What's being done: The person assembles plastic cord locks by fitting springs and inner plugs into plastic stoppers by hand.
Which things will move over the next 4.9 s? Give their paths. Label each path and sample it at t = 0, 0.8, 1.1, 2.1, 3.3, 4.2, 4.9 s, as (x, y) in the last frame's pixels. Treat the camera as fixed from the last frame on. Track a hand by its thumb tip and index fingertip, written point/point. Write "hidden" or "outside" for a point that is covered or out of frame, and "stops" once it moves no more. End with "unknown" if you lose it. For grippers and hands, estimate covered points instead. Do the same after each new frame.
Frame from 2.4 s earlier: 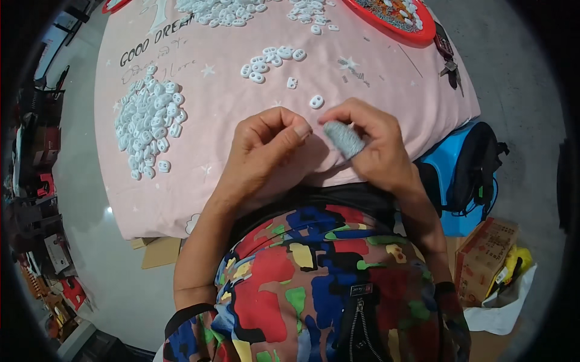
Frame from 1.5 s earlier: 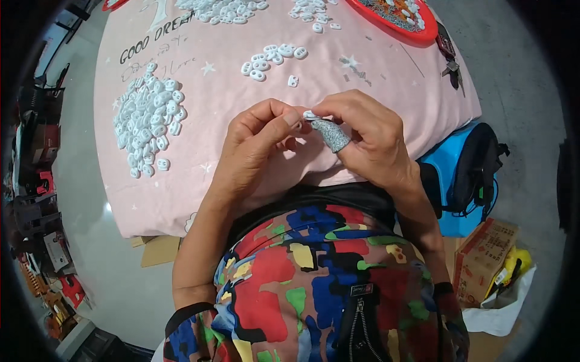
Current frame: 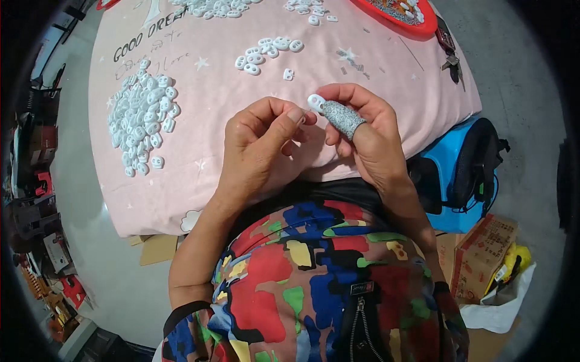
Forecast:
white oval cord lock shell: (315, 102) (313, 108) (312, 112) (310, 112) (314, 112) (307, 118) (307, 124)
white cord lock inner plug: hidden hidden hidden (299, 113) (308, 122) (306, 128) (304, 131)
left hand: (298, 111)/(306, 117) (301, 114)/(306, 119) (300, 116)/(304, 121) (301, 120)/(303, 121) (296, 113)/(304, 120) (296, 115)/(299, 122) (296, 117)/(294, 125)
right hand: (334, 110)/(317, 95) (329, 120)/(314, 100) (321, 124)/(314, 104) (320, 126)/(311, 108) (310, 131)/(315, 102) (319, 132)/(311, 108) (316, 136)/(319, 121)

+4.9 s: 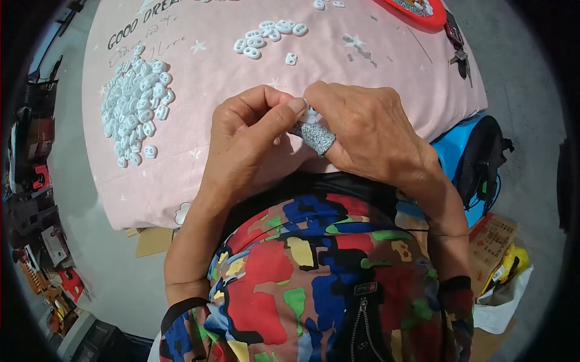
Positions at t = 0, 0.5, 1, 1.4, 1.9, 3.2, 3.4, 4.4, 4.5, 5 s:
white oval cord lock shell: (311, 111) (311, 116) (314, 120) (314, 121) (316, 125) (319, 109) (320, 110) (123, 114) (126, 109) hidden
left hand: (300, 104)/(297, 113) (303, 109)/(299, 116) (302, 109)/(301, 120) (304, 110)/(304, 121) (304, 113)/(303, 122) (300, 106)/(308, 114) (305, 106)/(312, 114) (137, 88)/(135, 79) (145, 82)/(144, 70) (292, 66)/(296, 59)
right hand: (319, 125)/(324, 109) (327, 130)/(325, 111) (321, 133)/(329, 114) (330, 134)/(325, 112) (330, 132)/(331, 116) (333, 125)/(316, 88) (334, 124)/(316, 88) (372, 67)/(362, 51) (371, 65)/(361, 50) (384, 65)/(375, 49)

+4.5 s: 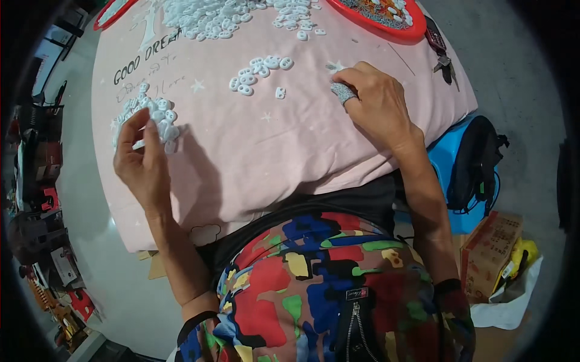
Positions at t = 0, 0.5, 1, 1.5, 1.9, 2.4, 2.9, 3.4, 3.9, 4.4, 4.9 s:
white cord lock inner plug: (280, 93) (286, 101) (293, 109) (294, 111) (287, 107) (285, 108) (288, 113) (283, 110) (289, 116) stops
left hand: (154, 120)/(152, 109) (282, 100)/(286, 92) (286, 107)/(294, 106) (289, 116)/(296, 106) (282, 113)/(285, 104) (282, 112)/(284, 105) (282, 113)/(285, 108) (274, 105)/(280, 105) (285, 117)/(288, 102) (284, 113)/(288, 107) (284, 113)/(288, 109)
right hand: (355, 89)/(344, 76) (367, 88)/(357, 73) (358, 79)/(347, 66) (355, 76)/(349, 67) (361, 83)/(355, 72) (352, 81)/(346, 72) (347, 96)/(338, 85) (326, 111)/(323, 102) (331, 119)/(327, 107) (332, 122)/(325, 110) (329, 127)/(326, 114)

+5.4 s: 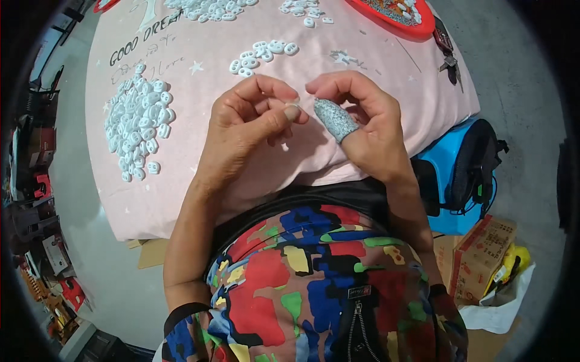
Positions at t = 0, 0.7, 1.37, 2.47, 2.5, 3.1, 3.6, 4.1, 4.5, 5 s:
small metal spring: (316, 100) (311, 105) (305, 110) (306, 116) (307, 115) (304, 106) stops
left hand: (293, 108)/(293, 97) (289, 104)/(293, 96) (292, 103)/(297, 103) (299, 114)/(300, 106) (299, 114)/(300, 107) (295, 103)/(300, 104) (292, 104)/(297, 100) (294, 107)/(297, 103) (295, 110)/(298, 105) (292, 104)/(297, 97)
right hand: (322, 112)/(319, 99) (320, 115)/(316, 102) (318, 121)/(314, 104) (316, 126)/(319, 110) (317, 127)/(319, 110) (314, 115)/(311, 99) stops

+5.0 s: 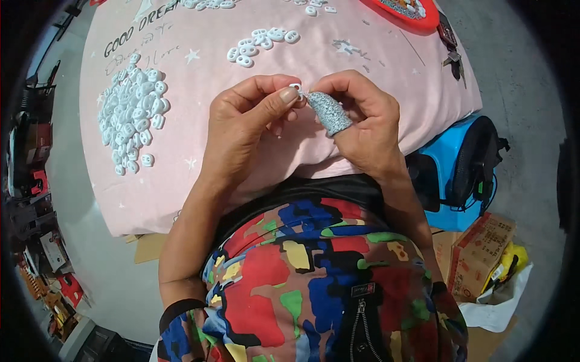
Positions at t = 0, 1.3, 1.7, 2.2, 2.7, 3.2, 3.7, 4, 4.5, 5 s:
white cord lock inner plug: (295, 91) (295, 95) (300, 96) (301, 99) (300, 98) (301, 101) (301, 99) (303, 101) (256, 86) (297, 140)
small metal spring: (303, 94) hidden (306, 97) (309, 101) (307, 102) (307, 106) (309, 101) hidden hidden hidden
left hand: (292, 92)/(296, 85) (293, 98)/(295, 91) (293, 96)/(298, 90) (296, 101)/(299, 90) (295, 102)/(300, 92) (297, 107)/(298, 98) (296, 101)/(300, 93) (298, 100)/(303, 93) (251, 85)/(257, 81) (293, 138)/(295, 140)
right hand: (317, 105)/(316, 90) (311, 109)/(311, 94) (316, 105)/(313, 91) (320, 115)/(319, 98) (320, 114)/(319, 101) (321, 116)/(319, 104) (323, 112)/(319, 97) (316, 114)/(314, 98) (335, 109)/(326, 95) (340, 118)/(329, 104)

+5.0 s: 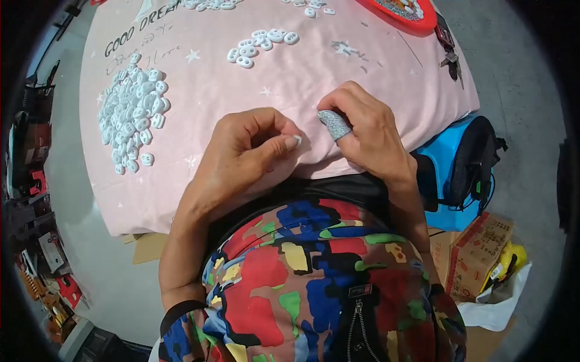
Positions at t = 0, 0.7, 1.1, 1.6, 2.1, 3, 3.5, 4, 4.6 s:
white cord lock inner plug: (297, 139) (301, 130) (303, 135) (300, 132) (309, 135) stops
small metal spring: hidden (314, 129) (316, 139) (311, 137) (317, 138) stops
left hand: (294, 138)/(295, 140) (296, 131)/(300, 122) (302, 141)/(303, 123) (296, 138)/(300, 124) (304, 140)/(308, 127) stops
right hand: (340, 118)/(329, 105) (330, 142)/(330, 130) (330, 150)/(333, 138) (328, 148)/(328, 133) (335, 147)/(335, 132) (337, 146)/(333, 133) (332, 150)/(328, 133) stops

